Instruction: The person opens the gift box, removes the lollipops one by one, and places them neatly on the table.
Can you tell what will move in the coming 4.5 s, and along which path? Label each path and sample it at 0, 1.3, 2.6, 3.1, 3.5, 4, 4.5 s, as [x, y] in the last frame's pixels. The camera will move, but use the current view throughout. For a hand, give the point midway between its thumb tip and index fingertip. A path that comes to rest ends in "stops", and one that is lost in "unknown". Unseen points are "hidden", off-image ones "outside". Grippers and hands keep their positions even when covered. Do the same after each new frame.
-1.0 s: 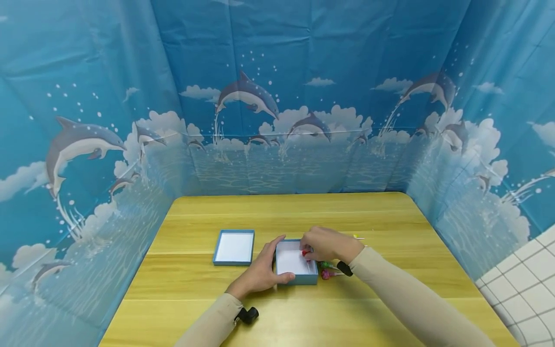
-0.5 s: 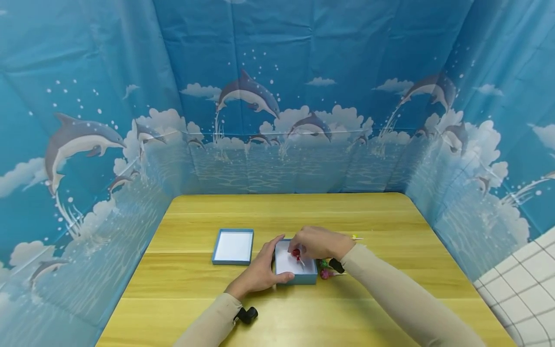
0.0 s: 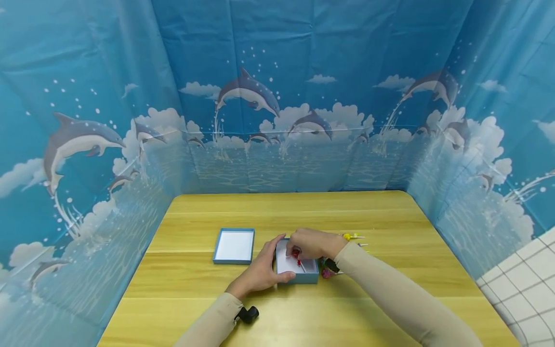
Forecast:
red lollipop: [296, 254] [298, 244] [319, 246] [344, 255] [356, 258] [363, 267] [359, 272]
right hand: [301, 257] [298, 250] [325, 248] [349, 258] [363, 259] [369, 268] [364, 273]

